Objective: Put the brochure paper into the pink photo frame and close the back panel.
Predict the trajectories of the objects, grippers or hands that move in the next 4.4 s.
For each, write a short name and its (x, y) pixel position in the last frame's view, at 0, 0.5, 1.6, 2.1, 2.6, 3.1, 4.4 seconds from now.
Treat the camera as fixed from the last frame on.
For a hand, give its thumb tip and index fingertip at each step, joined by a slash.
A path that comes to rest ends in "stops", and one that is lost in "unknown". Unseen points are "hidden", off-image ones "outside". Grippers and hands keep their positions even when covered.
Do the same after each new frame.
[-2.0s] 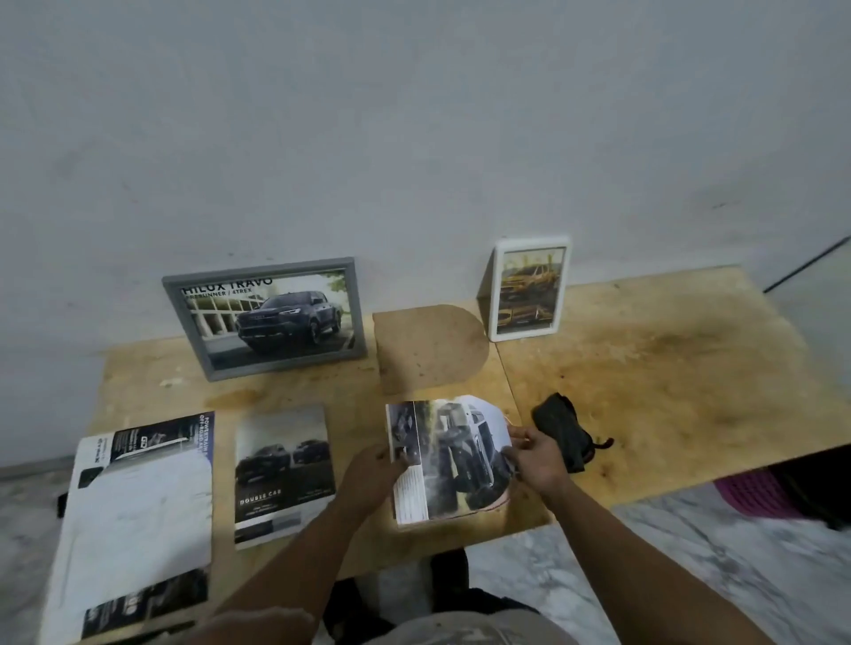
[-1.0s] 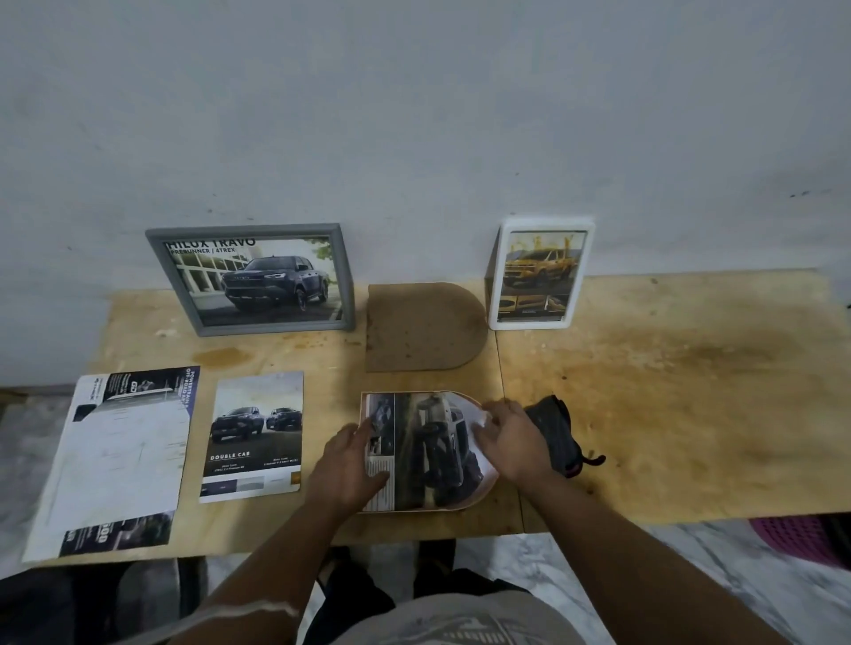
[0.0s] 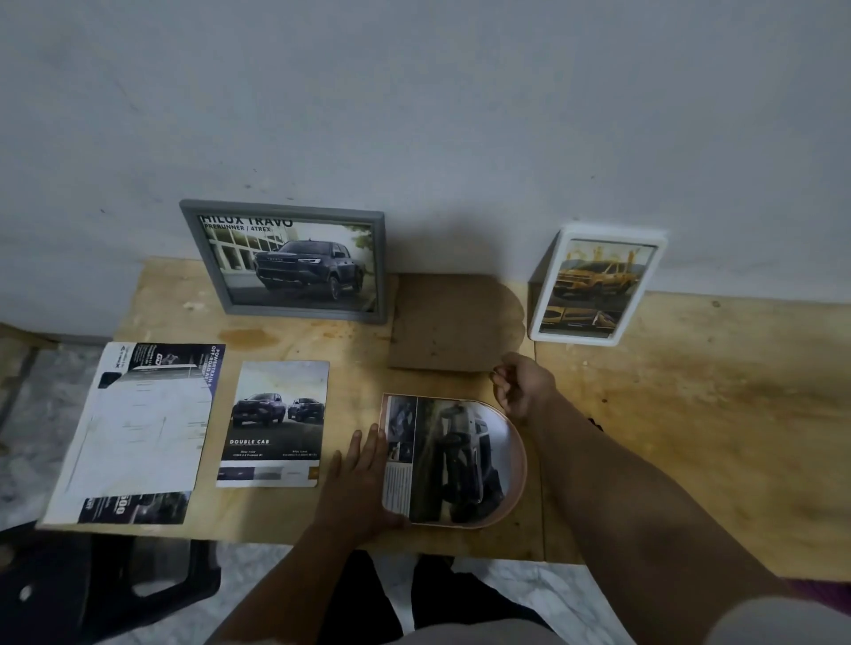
arched brown back panel: (456, 323) (480, 362) (449, 461) stops
left hand: (412, 517)/(380, 429) (409, 515)/(374, 430) (406, 515)/(370, 433) (397, 503)/(371, 435) (397, 506)/(392, 423) (403, 496)/(399, 418) (378, 508)/(377, 452)
right hand: (500, 364)/(503, 368) (542, 394)/(536, 378) (512, 507)/(528, 454) (495, 504)/(524, 455) (486, 501)/(490, 432) (461, 484)/(472, 421) (465, 515)/(487, 456)

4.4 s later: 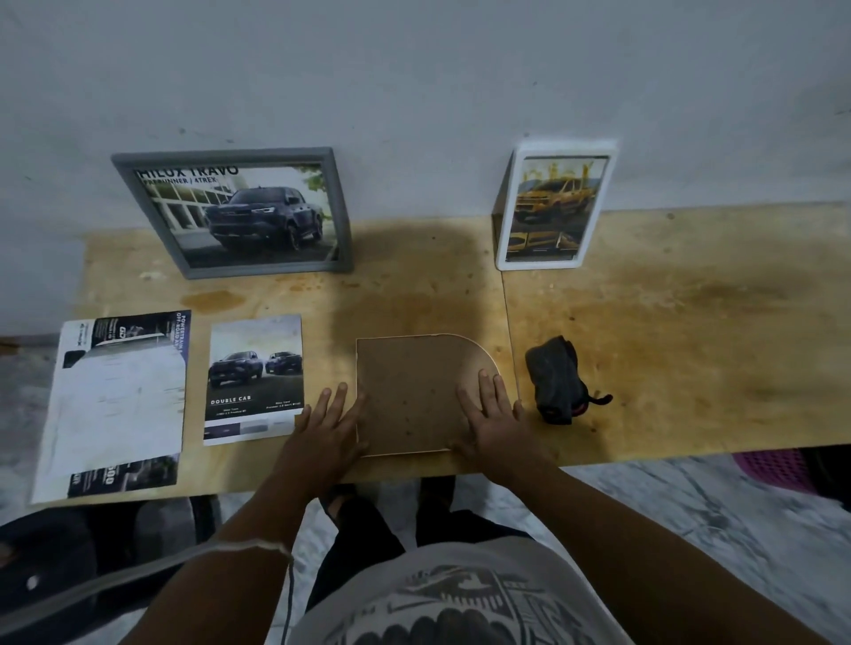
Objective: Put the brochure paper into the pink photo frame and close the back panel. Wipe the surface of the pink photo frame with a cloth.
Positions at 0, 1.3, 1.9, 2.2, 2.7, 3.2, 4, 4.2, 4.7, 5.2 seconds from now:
arch-cut car brochure paper: hidden hidden hidden (434, 323) (429, 347) (421, 354) (426, 362) (426, 362) (410, 363) (410, 363)
pink arched photo frame: (428, 395) (427, 402) (432, 387) (427, 327) (430, 350) (422, 357) stops
dark cloth: (557, 380) (557, 380) (557, 380) (557, 380) (557, 380) (559, 383) (564, 380) (547, 371) (475, 386) (387, 337)
left hand: (366, 444)/(358, 394) (388, 458)/(380, 408) (390, 441)/(400, 394) (393, 349)/(392, 341) (364, 371)/(380, 371) (366, 371)/(379, 375) (393, 387)/(383, 389) (396, 390)/(381, 387) (409, 431)/(372, 383) (399, 428)/(363, 371)
right hand: (449, 438)/(465, 383) (498, 407)/(493, 412) (516, 361)/(507, 371) (519, 310)/(506, 321) (479, 344)/(461, 355) (554, 366)/(581, 361) (537, 367)/(541, 359) (524, 358)/(517, 355) (479, 357)/(461, 375) (396, 328)/(394, 319)

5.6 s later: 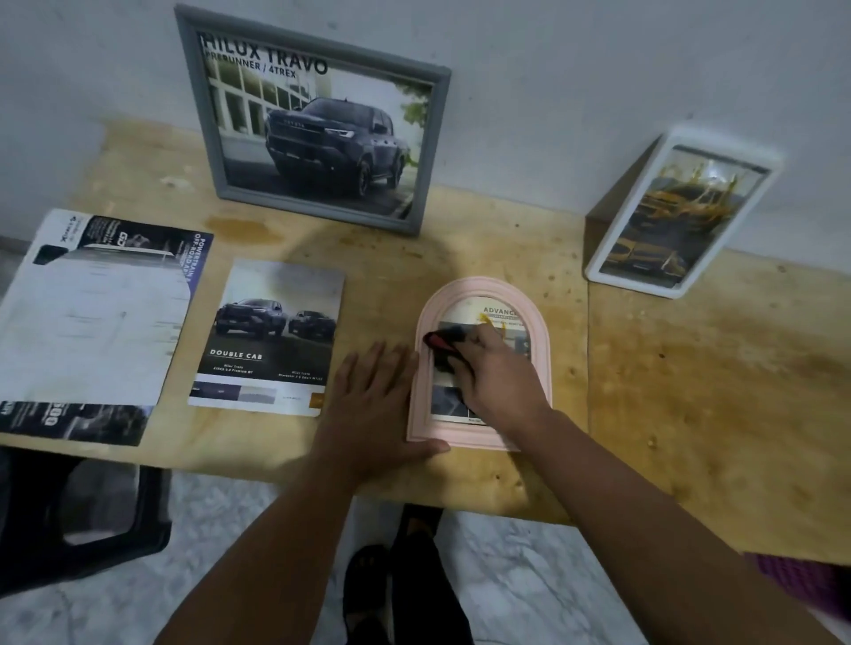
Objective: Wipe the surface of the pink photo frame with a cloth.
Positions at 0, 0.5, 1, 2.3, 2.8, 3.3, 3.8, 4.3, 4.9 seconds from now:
dark cloth: (449, 348) (453, 356) (417, 428) (515, 360) (520, 432) (559, 436) (521, 420) (503, 423) (515, 409)
right hand: (454, 357)/(452, 347) (486, 324)/(481, 319) (452, 409)/(440, 400) (511, 348)/(508, 335) (513, 381)/(501, 363) (551, 368)/(513, 362) (512, 376)/(489, 340) (476, 386)/(483, 367) (516, 376)/(504, 350)

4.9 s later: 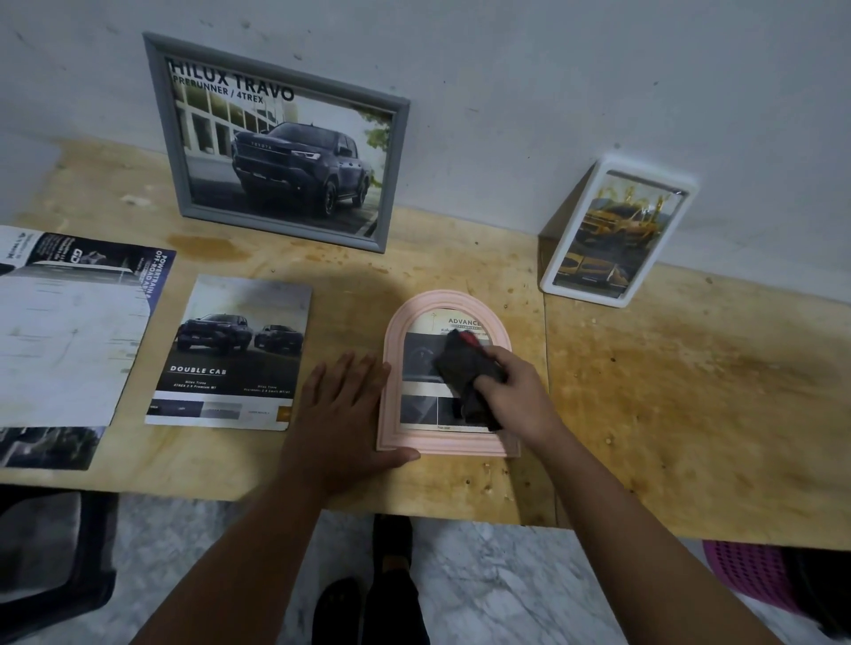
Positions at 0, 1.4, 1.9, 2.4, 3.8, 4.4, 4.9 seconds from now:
dark cloth: (468, 376) (420, 392) (444, 346) (469, 371) (441, 326) (452, 333) (446, 349)
right hand: (480, 382)/(468, 359) (439, 408)/(423, 375) (456, 350)/(446, 324) (477, 368)/(466, 356) (440, 334)/(436, 320) (459, 352)/(457, 329) (462, 350)/(459, 329)

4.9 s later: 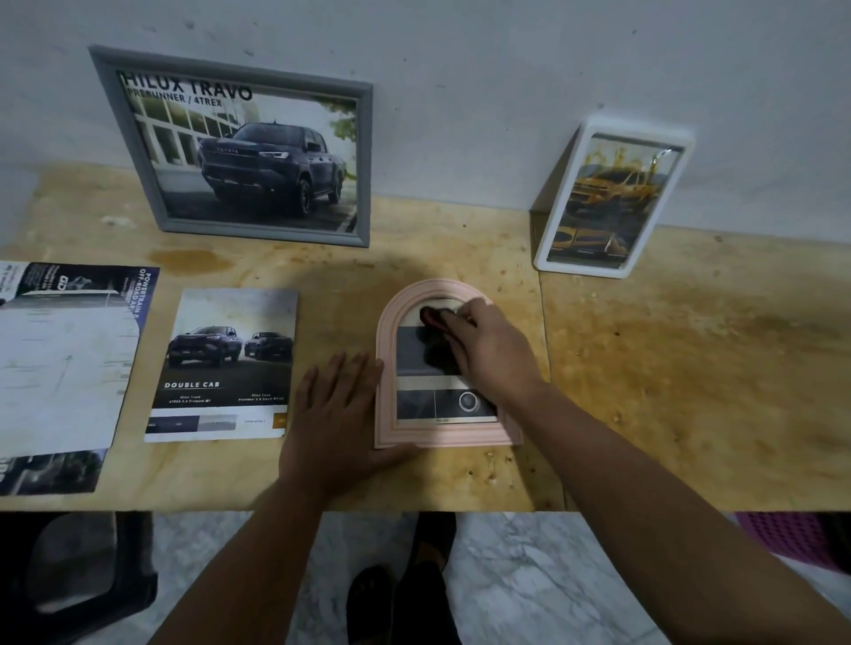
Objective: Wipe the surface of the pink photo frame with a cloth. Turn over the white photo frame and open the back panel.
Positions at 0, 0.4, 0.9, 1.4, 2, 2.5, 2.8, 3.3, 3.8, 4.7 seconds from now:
arch-cut car brochure paper: (439, 366) (439, 366) (439, 366) (439, 366) (439, 366) (439, 366) (441, 363) (442, 365) (459, 289) (461, 196)
pink arched photo frame: (445, 364) (445, 364) (445, 364) (445, 364) (445, 364) (445, 364) (445, 367) (445, 371) (461, 294) (463, 193)
dark cloth: (441, 338) (466, 398) (407, 408) (533, 393) (612, 401) (602, 408) (617, 408) stops
left hand: (416, 444)/(375, 363) (415, 444)/(375, 362) (412, 442)/(374, 366) (413, 445)/(375, 364) (422, 435)/(378, 360) (422, 456)/(378, 394) (437, 418)/(395, 397) (427, 381)/(398, 382) (443, 304)/(435, 288) (453, 231)/(405, 203)
right hand: (453, 338)/(449, 317) (477, 405)/(466, 381) (415, 418)/(408, 411) (562, 377)/(520, 368) (637, 397)/(627, 392) (643, 418)/(654, 388) (551, 397)/(546, 374) (504, 386)/(510, 367) (514, 316)/(524, 298) (495, 237)/(530, 213)

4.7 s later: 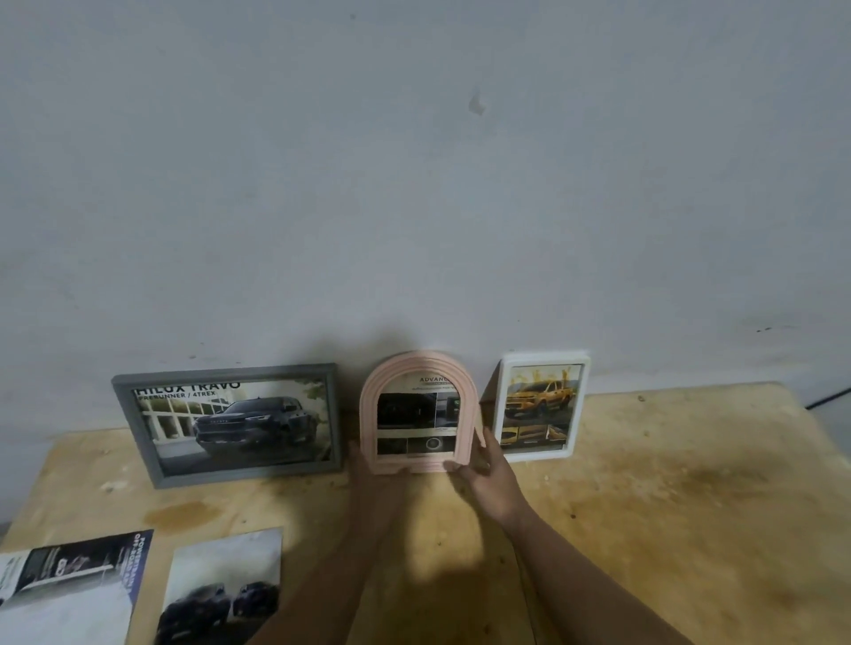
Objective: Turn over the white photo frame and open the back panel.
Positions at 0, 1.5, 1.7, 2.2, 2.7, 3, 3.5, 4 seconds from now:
white photo frame: (540, 406) (560, 497) (540, 512) (458, 616) (438, 624) (425, 619) stops
rectangular brown back panel with stand: hidden hidden hidden (463, 616) (441, 628) (433, 624) (423, 621) (425, 619)
left hand: (412, 467)/(371, 438) (545, 486)/(549, 471) (538, 518)/(548, 492) outside outside/(414, 620) outside/(348, 606) outside/(340, 598) outside/(340, 600)
right hand: (447, 467)/(475, 429) (609, 452)/(581, 482) (582, 464)/(566, 473) (527, 585)/(511, 558) (503, 605)/(492, 567) (476, 603)/(478, 566) (444, 605)/(478, 543) (447, 605)/(484, 541)

